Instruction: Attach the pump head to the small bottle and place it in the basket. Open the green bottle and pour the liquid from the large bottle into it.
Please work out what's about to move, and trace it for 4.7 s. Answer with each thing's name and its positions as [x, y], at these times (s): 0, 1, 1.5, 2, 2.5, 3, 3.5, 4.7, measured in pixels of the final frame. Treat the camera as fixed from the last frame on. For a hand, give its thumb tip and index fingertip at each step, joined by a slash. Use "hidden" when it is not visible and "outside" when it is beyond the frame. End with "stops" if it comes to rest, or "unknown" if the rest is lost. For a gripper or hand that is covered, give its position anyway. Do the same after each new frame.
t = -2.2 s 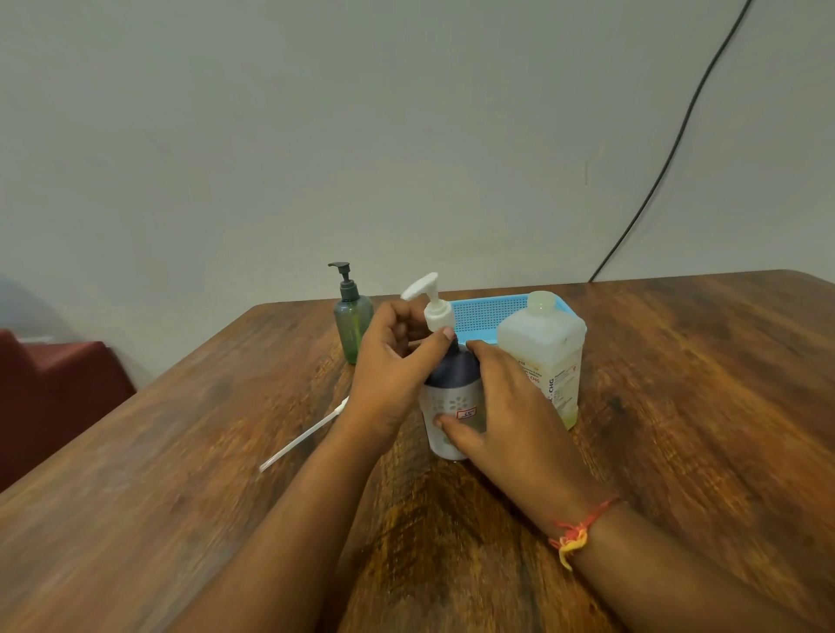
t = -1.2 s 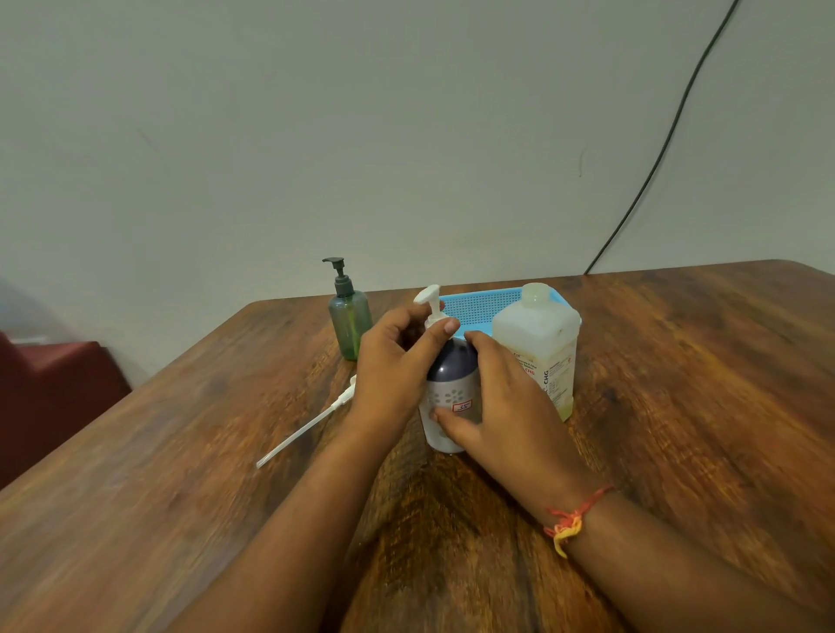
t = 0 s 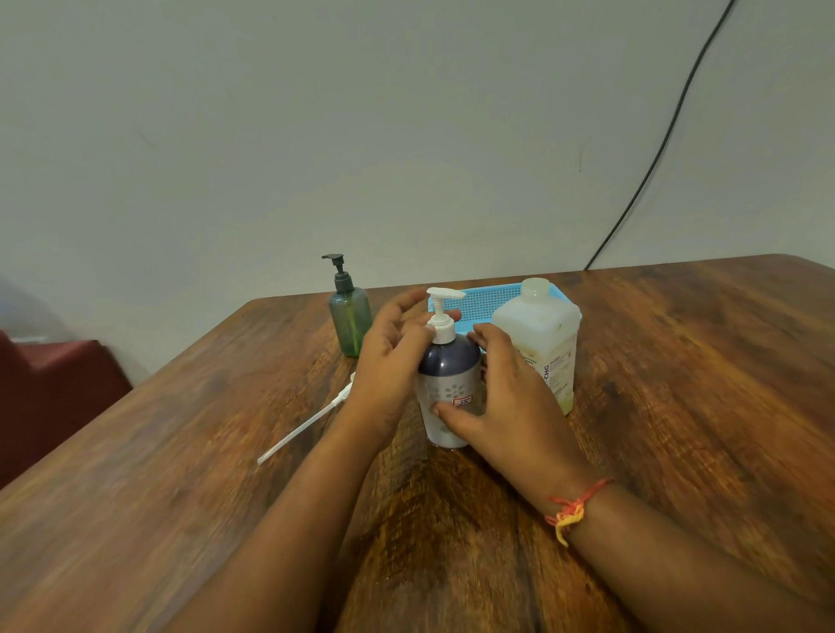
small purple bottle with white label: [449, 388] [451, 392] [451, 394] [437, 377] [467, 277] [468, 306] stops
small white pump head: [440, 315] [438, 315] [439, 317] [425, 297] [447, 211] [460, 252] stops
translucent green bottle: [351, 321] [351, 321] [351, 321] [351, 321] [351, 321] [351, 321] [351, 321] [448, 387]
dark green pump head with yellow tube: [343, 281] [343, 281] [343, 281] [343, 281] [343, 281] [343, 281] [343, 281] [432, 320]
left hand: [437, 328]/[427, 299] [456, 328]/[451, 328] [450, 336]/[458, 326] [440, 355]/[418, 310] [472, 257]/[441, 239] [483, 291]/[451, 274] [368, 327]/[314, 332] [455, 361]/[452, 319]
right hand: [432, 401]/[471, 321] [436, 400]/[473, 326] [433, 403]/[473, 321] [460, 358]/[481, 317] [508, 332]/[574, 287] [502, 339]/[566, 290] [423, 411]/[424, 373] [433, 395]/[465, 325]

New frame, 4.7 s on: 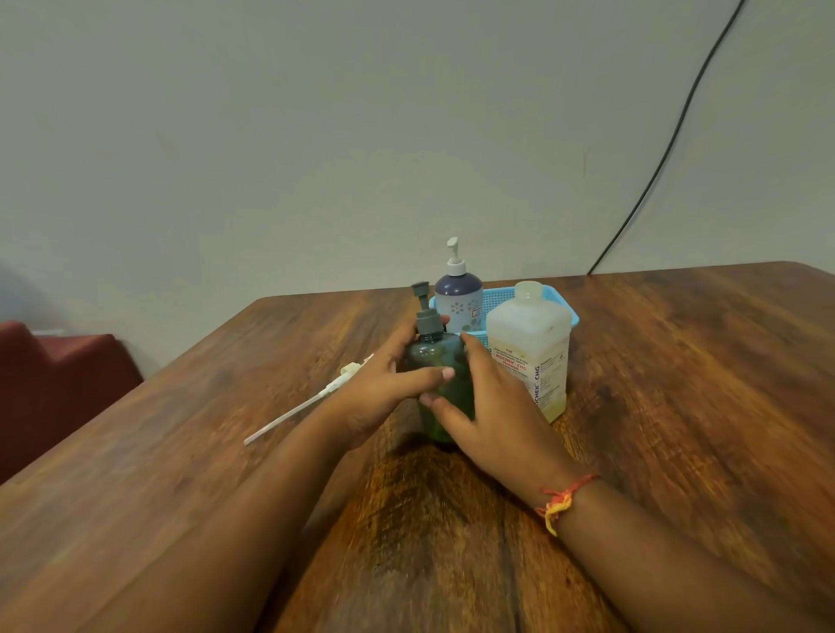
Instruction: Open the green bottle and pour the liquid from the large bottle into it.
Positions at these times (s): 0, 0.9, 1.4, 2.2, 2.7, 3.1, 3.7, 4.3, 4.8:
dark green pump head with yellow tube: [428, 320] [431, 333] [435, 330] [367, 261] [349, 296] [396, 371] [401, 385] hidden hidden
left hand: [448, 359]/[447, 319] [461, 336]/[446, 326] [457, 342]/[444, 323] [363, 268]/[359, 263] [354, 297]/[354, 306] [402, 370]/[393, 372] [392, 358]/[390, 355] [463, 384]/[440, 330] [465, 380]/[428, 332]
right hand: [425, 392]/[460, 325] [426, 405]/[456, 337] [427, 404]/[457, 339] [417, 410]/[449, 343] [419, 412]/[455, 342] [422, 409]/[458, 333] [424, 396]/[464, 324] [498, 327]/[557, 292] [492, 365]/[551, 310]

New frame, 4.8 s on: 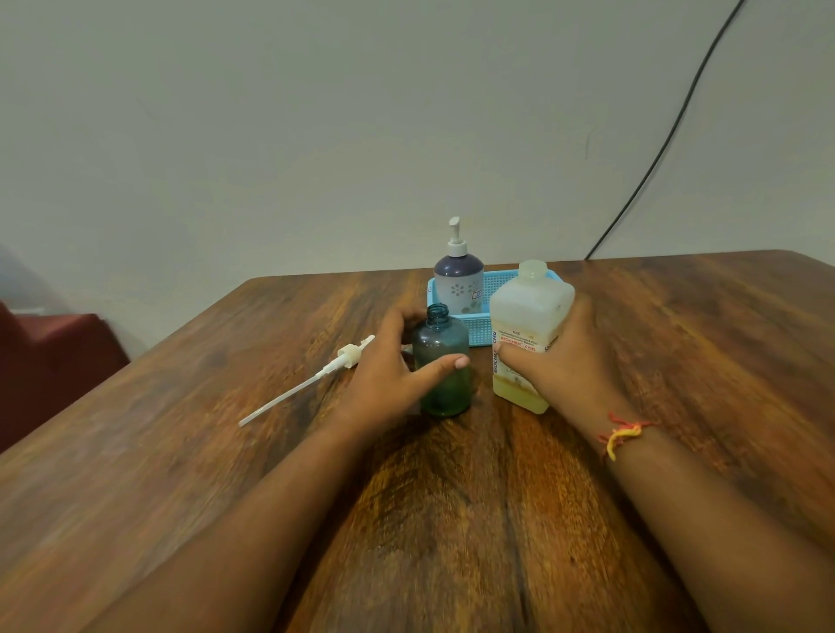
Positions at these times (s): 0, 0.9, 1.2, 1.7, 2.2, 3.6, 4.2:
large square sanitizer bottle: [530, 337] [545, 303] [551, 300] [563, 291] [565, 289] [568, 281] [568, 279]
left hand: [469, 360]/[430, 312] [469, 367]/[444, 305] [467, 368]/[446, 306] [470, 369]/[451, 306] [470, 371]/[451, 309] stops
right hand: [495, 346]/[556, 291] [543, 339]/[538, 255] [550, 333]/[539, 252] [567, 325]/[535, 250] [571, 320]/[532, 250] [572, 317]/[529, 245] [573, 316]/[528, 245]

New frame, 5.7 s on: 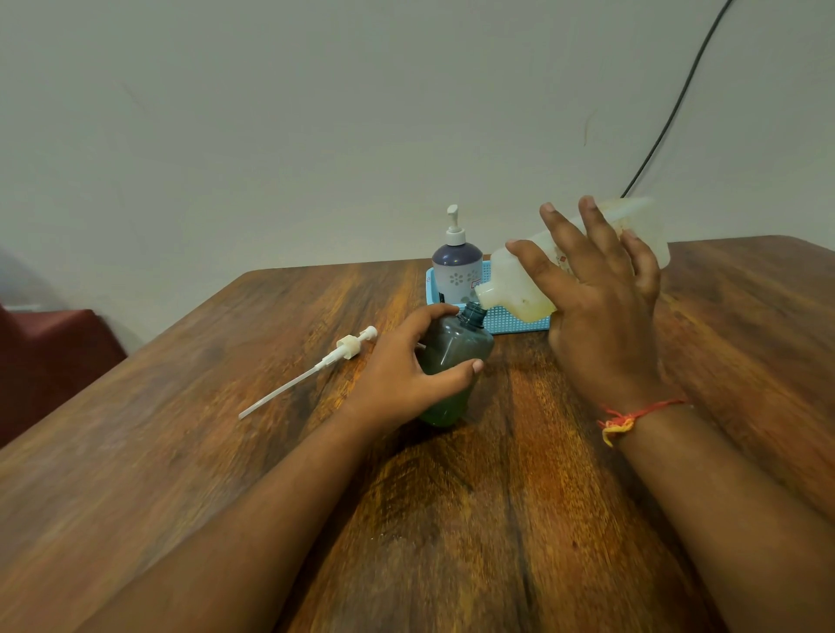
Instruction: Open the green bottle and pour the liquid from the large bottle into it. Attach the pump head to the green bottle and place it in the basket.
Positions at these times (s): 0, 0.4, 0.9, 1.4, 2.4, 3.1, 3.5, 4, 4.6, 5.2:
large square sanitizer bottle: [573, 260] [574, 257] [576, 252] [572, 245] [571, 238] [537, 293] [547, 315] [543, 317] [541, 310] [541, 310]
left hand: [475, 366]/[456, 306] [476, 365]/[457, 307] [477, 365]/[458, 307] [478, 368]/[459, 307] [480, 367]/[463, 305] [479, 357]/[453, 299] [480, 361]/[450, 305] [482, 363]/[450, 301] [394, 303]/[396, 304] [404, 344]/[392, 337]
right hand: [570, 295]/[526, 231] [568, 291]/[525, 231] [570, 281]/[521, 229] [568, 271]/[516, 229] [559, 263]/[510, 231] [520, 327]/[535, 250] [518, 317]/[574, 273] [513, 317]/[565, 271] [514, 276]/[533, 261] [441, 367]/[466, 301]

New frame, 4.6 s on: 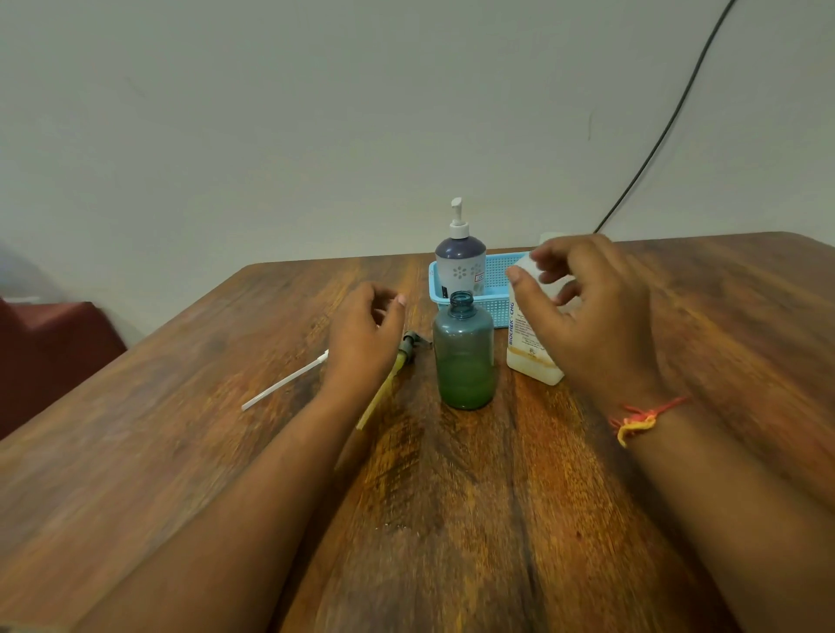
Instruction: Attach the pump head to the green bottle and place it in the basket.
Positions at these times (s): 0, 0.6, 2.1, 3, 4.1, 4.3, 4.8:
translucent green bottle: [465, 352] [463, 352] [437, 362] [445, 361] [450, 359] stops
dark green pump head with yellow tube: [406, 348] [405, 333] [364, 206] [436, 291] [443, 301] stops
left hand: [397, 296]/[399, 297] [407, 337]/[395, 330] [388, 244]/[356, 208] [453, 304]/[442, 264] [463, 315]/[444, 265] [445, 309]/[436, 263] [444, 307]/[429, 261]
right hand: [520, 268]/[539, 253] [445, 359]/[470, 294] [423, 376]/[440, 298] [429, 373]/[443, 298] [433, 373]/[465, 299] stops

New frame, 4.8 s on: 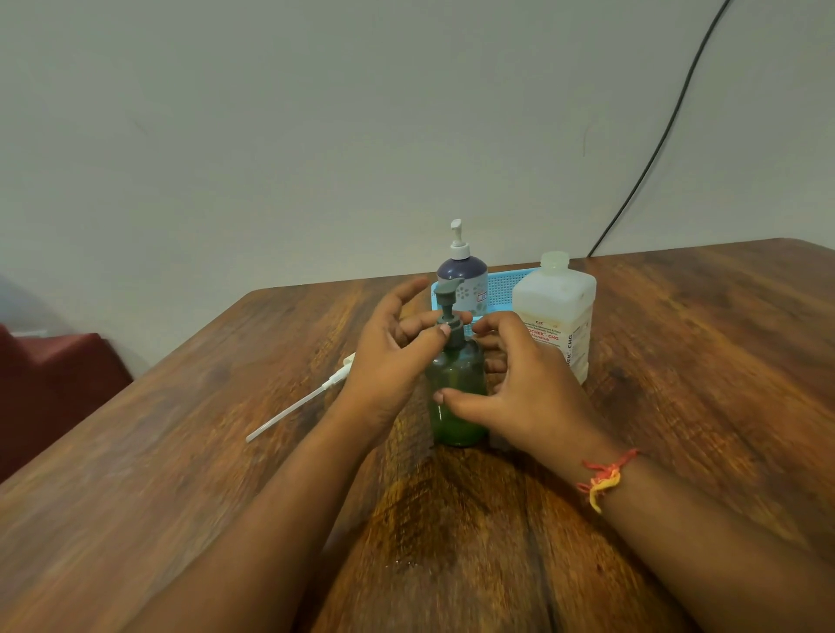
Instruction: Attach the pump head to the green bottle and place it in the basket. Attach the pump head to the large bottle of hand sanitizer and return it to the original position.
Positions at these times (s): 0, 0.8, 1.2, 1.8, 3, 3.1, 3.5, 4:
translucent green bottle: [457, 389] [466, 384] [478, 282] [558, 240] [557, 259] stops
dark green pump head with yellow tube: [451, 326] [440, 315] [424, 217] [528, 205] [530, 243] stops
large square sanitizer bottle: [553, 321] [553, 321] [554, 326] [544, 322] [542, 327] [540, 329] [532, 334] [527, 338]
white pump head with long tube: [337, 377] [337, 377] [337, 377] [337, 377] [337, 377] [337, 377] [359, 366] [449, 100]
left hand: [447, 331]/[430, 285] [452, 327]/[444, 299] [440, 228]/[429, 207] [543, 215]/[534, 197] [404, 330]/[388, 312] [383, 353]/[363, 335] [357, 365]/[350, 353] [398, 105]/[399, 108]
right hand: [437, 399]/[470, 323] [436, 383]/[475, 317] [529, 300]/[579, 267] [512, 321]/[593, 275] [514, 329]/[588, 278] [512, 331]/[584, 277] [510, 330]/[570, 279] [508, 332]/[565, 277]

